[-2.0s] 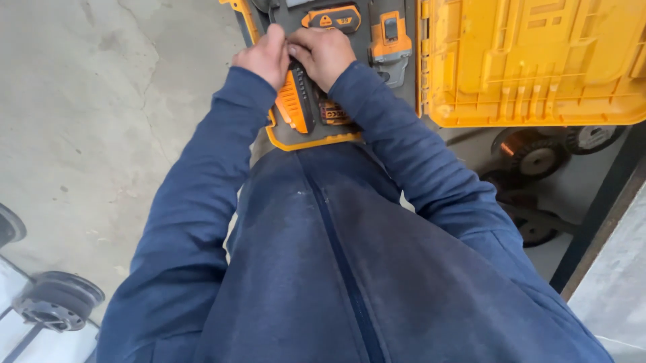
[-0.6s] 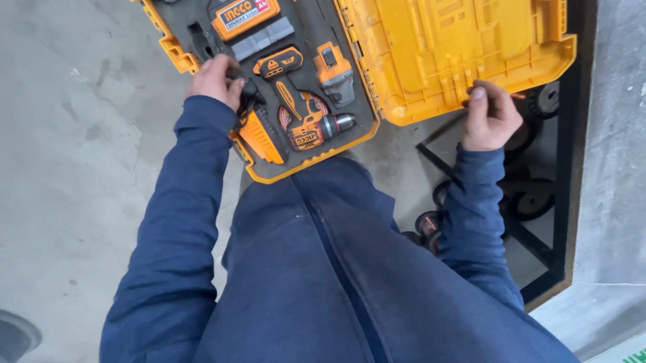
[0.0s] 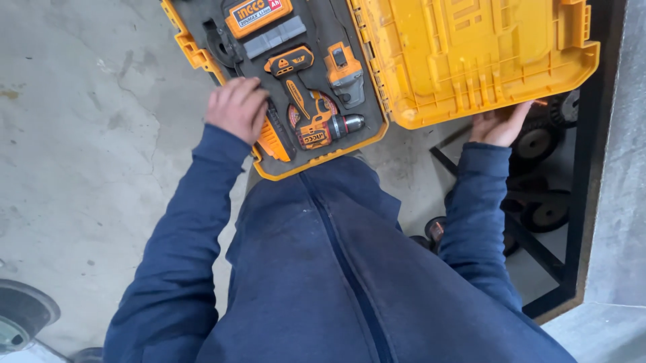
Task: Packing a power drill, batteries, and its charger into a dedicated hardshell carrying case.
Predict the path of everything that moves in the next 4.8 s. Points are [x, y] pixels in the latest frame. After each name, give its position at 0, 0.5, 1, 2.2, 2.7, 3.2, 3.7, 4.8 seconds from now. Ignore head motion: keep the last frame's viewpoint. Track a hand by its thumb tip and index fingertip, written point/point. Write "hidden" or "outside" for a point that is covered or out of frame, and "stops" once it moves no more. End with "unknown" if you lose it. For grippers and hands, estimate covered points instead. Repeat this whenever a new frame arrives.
yellow hardshell tool case: [371, 66] [376, 57] [267, 68] [208, 91] [208, 86] [203, 92] [206, 110] [272, 77]
orange and black battery charger: [273, 136] [268, 137] hidden [233, 146] [233, 146] [233, 146] [233, 146] hidden
left hand: [259, 101]/[260, 91] [263, 108]/[253, 72] [182, 71]/[192, 54] [229, 133]/[230, 109] [247, 122]/[254, 100] [251, 106]/[259, 82] [258, 104]/[265, 86] [202, 72]/[211, 57]
right hand: [533, 100]/[524, 76] [523, 126]/[534, 99] [294, 179]/[308, 160] [230, 177]/[223, 114] [232, 178]/[232, 117] [223, 177]/[219, 121] [230, 179]/[220, 128] [217, 158]/[219, 121]

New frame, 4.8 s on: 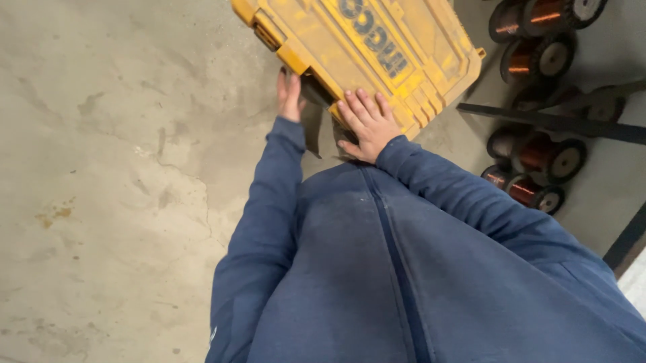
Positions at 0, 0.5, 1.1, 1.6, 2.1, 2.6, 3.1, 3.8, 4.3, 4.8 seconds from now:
yellow hardshell tool case: [368, 45] [365, 43] [382, 44] [381, 74] [359, 72] [348, 67] [348, 65] [358, 57] [341, 61] [334, 65]
left hand: [292, 76]/[281, 69] [296, 65]/[282, 63] [298, 92]/[297, 85] [331, 131]/[331, 118] [333, 141]/[334, 128] [345, 136]/[340, 138] [347, 139]/[333, 133] [257, 66]/[250, 53] [247, 65]/[247, 64] [261, 43]/[259, 54]
right hand: [341, 143]/[341, 101] [319, 103]/[312, 61] [310, 103]/[302, 49] [355, 114]/[353, 99] [373, 151]/[370, 130] [372, 152]/[370, 130] [372, 153]/[370, 132] [373, 153]/[373, 135] [355, 155]/[368, 135] [304, 158]/[316, 144]

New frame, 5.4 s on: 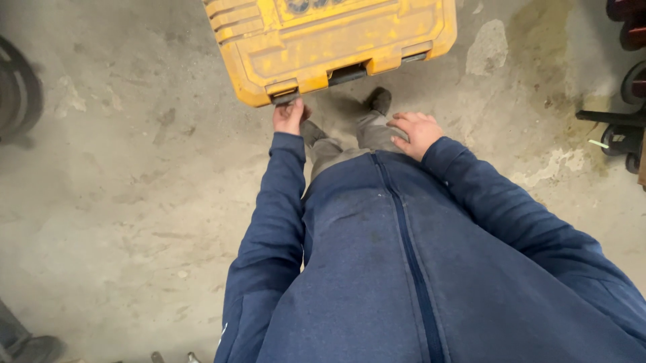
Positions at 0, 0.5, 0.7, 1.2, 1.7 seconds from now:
yellow hardshell tool case: [328, 35] [329, 38] [330, 35] [333, 30] outside
left hand: [298, 99]/[294, 95] [289, 97]/[291, 102] [289, 96]/[291, 104] [292, 95]/[275, 92] [308, 164]/[307, 162]
right hand: [394, 139]/[389, 123] [393, 137]/[389, 123] [393, 137]/[389, 123] [401, 136]/[397, 124] [439, 157]/[434, 142]

